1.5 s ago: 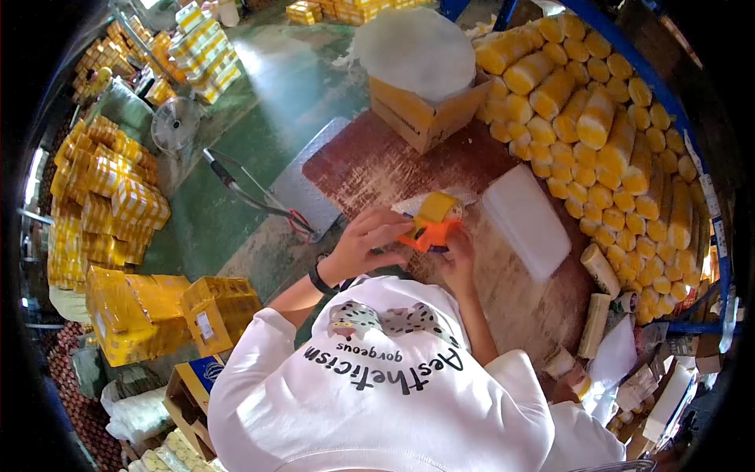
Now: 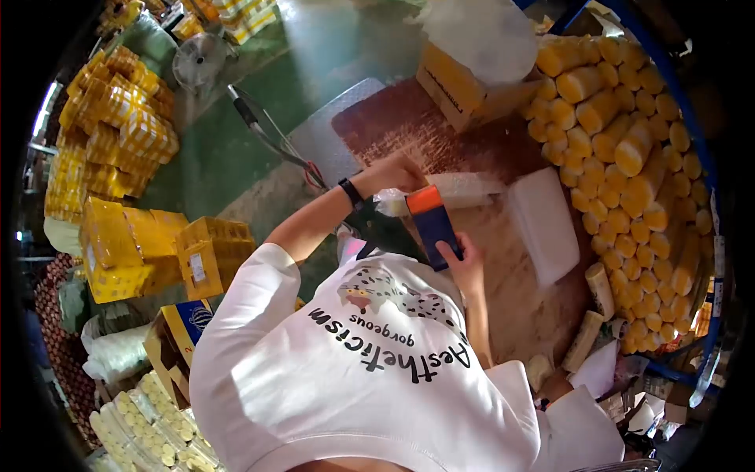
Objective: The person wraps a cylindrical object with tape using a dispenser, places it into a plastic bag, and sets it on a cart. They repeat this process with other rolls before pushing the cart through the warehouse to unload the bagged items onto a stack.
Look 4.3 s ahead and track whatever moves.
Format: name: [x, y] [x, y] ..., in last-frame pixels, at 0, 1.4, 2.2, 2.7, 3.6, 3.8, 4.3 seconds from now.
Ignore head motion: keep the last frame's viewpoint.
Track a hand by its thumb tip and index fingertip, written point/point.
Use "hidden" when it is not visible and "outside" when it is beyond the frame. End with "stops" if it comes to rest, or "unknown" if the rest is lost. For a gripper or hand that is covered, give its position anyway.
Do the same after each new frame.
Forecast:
orange and blue tape dispenser: [432, 224] [416, 234] [417, 196] [421, 214] [426, 216] [428, 217] [421, 220]
bubble-wrapped cylindrical roll: [446, 191] [440, 190] [444, 161] [442, 165] stops
left hand: [417, 186]/[422, 186] [396, 171]/[404, 148] [396, 183]/[403, 146] [400, 194]/[401, 160] [402, 192]/[401, 159] [400, 190]/[398, 162] [400, 190]/[404, 154]
right hand: [438, 244]/[447, 242] [419, 235]/[424, 245] [420, 195]/[426, 211] [423, 215]/[425, 230] [420, 231]/[421, 237] [425, 224]/[424, 233] [417, 223]/[417, 231]

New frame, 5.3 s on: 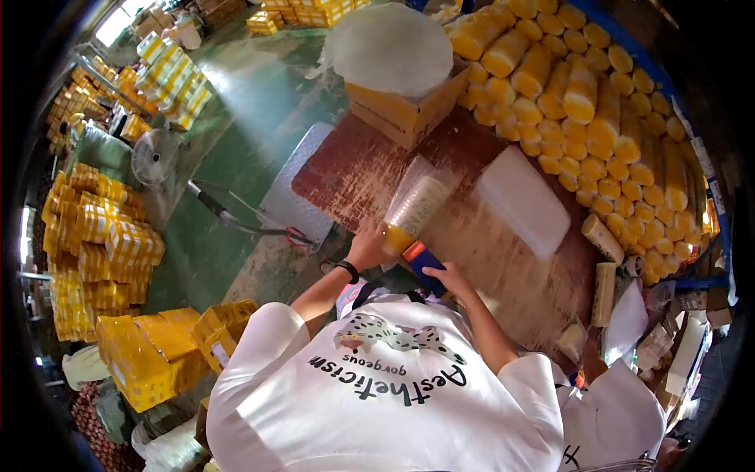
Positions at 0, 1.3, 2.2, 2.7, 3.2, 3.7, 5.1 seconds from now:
orange and blue tape dispenser: [423, 264] [414, 256] [417, 263] [411, 253] [455, 262] [437, 246] [439, 222]
left hand: [393, 257]/[384, 226] [388, 250]/[369, 216] [383, 249]/[372, 208] [380, 247]/[369, 206] [426, 236]/[434, 220] [412, 233]/[413, 232] [412, 235]/[403, 198]
right hand: [425, 270]/[431, 277] [415, 263]/[424, 267] [416, 268]/[425, 275] [411, 259]/[426, 256] [465, 279]/[470, 263] [450, 266]/[457, 244] [441, 219]/[449, 227]

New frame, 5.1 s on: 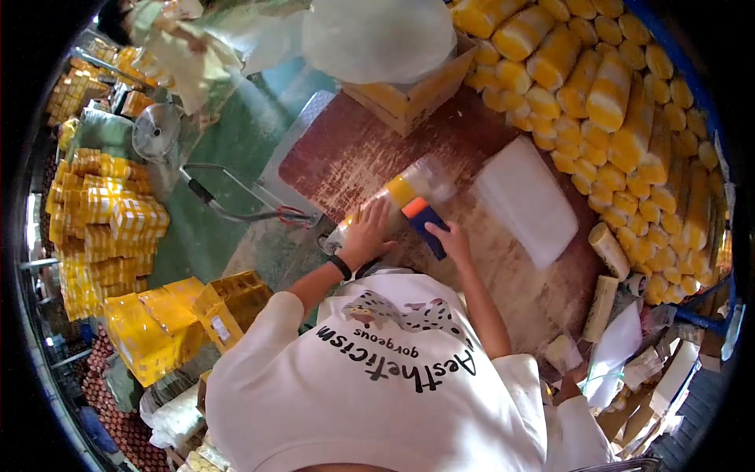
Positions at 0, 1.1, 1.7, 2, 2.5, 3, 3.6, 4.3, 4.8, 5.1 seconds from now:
orange and blue tape dispenser: [426, 225] [404, 225] [406, 258] [365, 214] [379, 249] [373, 238] [357, 219] [418, 217] [493, 285] [493, 285]
bubble-wrapped cylindrical roll: [390, 199] [376, 183] [383, 212] [359, 190] [358, 188] [358, 191] [342, 174] [343, 171] [405, 207] [394, 227]
left hand: [394, 239]/[386, 200] [375, 196]/[366, 159] [369, 236]/[370, 199] [365, 215]/[347, 180] [357, 208]/[345, 174] [352, 201]/[341, 169] [340, 192]/[332, 158] [344, 194]/[330, 158] [390, 236]/[382, 196] [393, 257]/[385, 209]
right hand: [427, 225]/[438, 231] [409, 209]/[422, 217] [412, 242]/[427, 248] [382, 191]/[402, 195] [402, 232]/[415, 241] [393, 213]/[412, 221] [387, 212]/[400, 221] [440, 218]/[454, 209] [426, 211]/[438, 193] [397, 254]/[413, 202]

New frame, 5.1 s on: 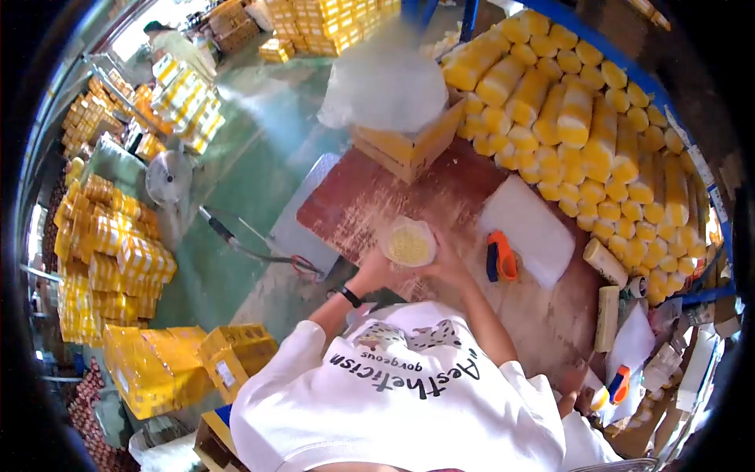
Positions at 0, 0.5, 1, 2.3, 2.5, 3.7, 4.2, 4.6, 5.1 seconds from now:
orange and blue tape dispenser: [500, 257] [500, 257] [500, 257] [500, 257] [500, 257] [500, 257] [500, 257] [498, 252] [484, 248]
bubble-wrapped cylindrical roll: [409, 245] [413, 253] [427, 253] [418, 257] [420, 256] [428, 248] [426, 249] [429, 240] [421, 254]
left hand: [410, 273]/[401, 231] [386, 247]/[392, 241] [401, 246]/[405, 242] [408, 250]/[403, 247] [408, 244]/[396, 244] [423, 259]/[423, 248] [425, 269]/[426, 243] [442, 257]/[425, 231] [413, 265]/[422, 247]
right hand: [414, 267]/[425, 222] [432, 246]/[435, 236] [460, 237]/[463, 233] [437, 249]/[439, 243] [439, 247]/[447, 244] [444, 241]/[451, 237] [438, 252]/[439, 243] [481, 266]/[503, 261] [486, 268]/[496, 252]

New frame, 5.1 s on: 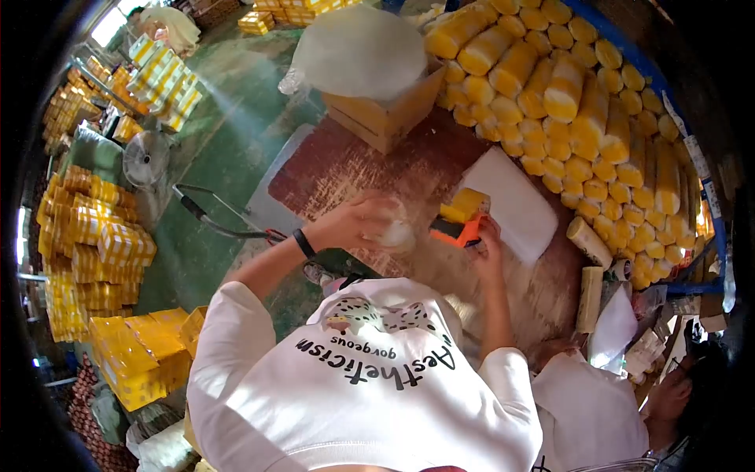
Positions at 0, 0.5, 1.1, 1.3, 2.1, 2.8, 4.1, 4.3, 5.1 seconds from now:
orange and blue tape dispenser: [460, 222] [441, 229] [434, 221] [435, 228] [462, 233] [451, 256] stops
left hand: [383, 240]/[392, 220] [392, 217]/[392, 211] [407, 220]/[405, 211] [402, 207]/[400, 207] [402, 212]/[405, 212] [411, 213]/[406, 187] [397, 208]/[387, 186] stops
right hand: [463, 244]/[474, 227] [456, 248]/[462, 229] [445, 241]/[449, 214] [443, 250]/[454, 219] [464, 241]/[478, 237] [444, 206]/[449, 199] [412, 212]/[412, 199] [411, 216]/[409, 200] [411, 201]/[421, 183]

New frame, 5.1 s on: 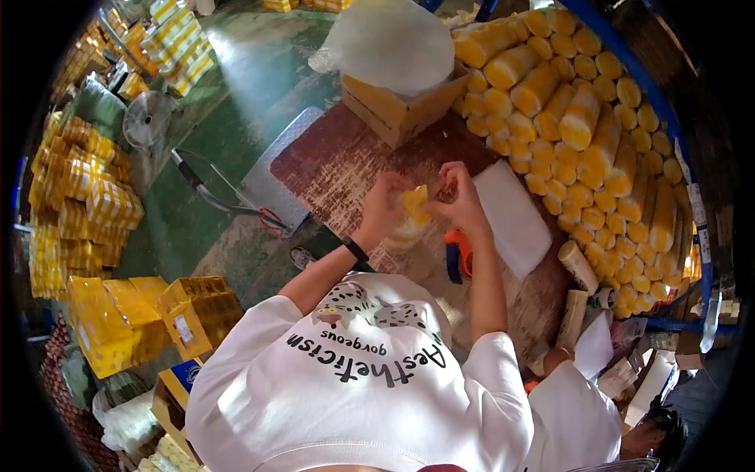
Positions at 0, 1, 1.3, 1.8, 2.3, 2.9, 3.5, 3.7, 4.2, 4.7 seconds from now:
left hand: [405, 200]/[402, 181] [397, 198]/[398, 186] [403, 191]/[405, 193] [402, 192]/[409, 194] [399, 183]/[408, 188] [400, 181]/[408, 185] [404, 182]/[412, 187] [403, 183]/[408, 184] [411, 186]/[409, 186] [400, 191]/[394, 181]
right hand: [425, 200]/[436, 185] [408, 193]/[410, 192] [411, 193]/[411, 190] [413, 194]/[411, 190] [415, 189]/[410, 186] [415, 188]/[411, 184] [415, 187]/[411, 182] [416, 183]/[412, 171] [420, 198]/[422, 184] [413, 186]/[418, 191]

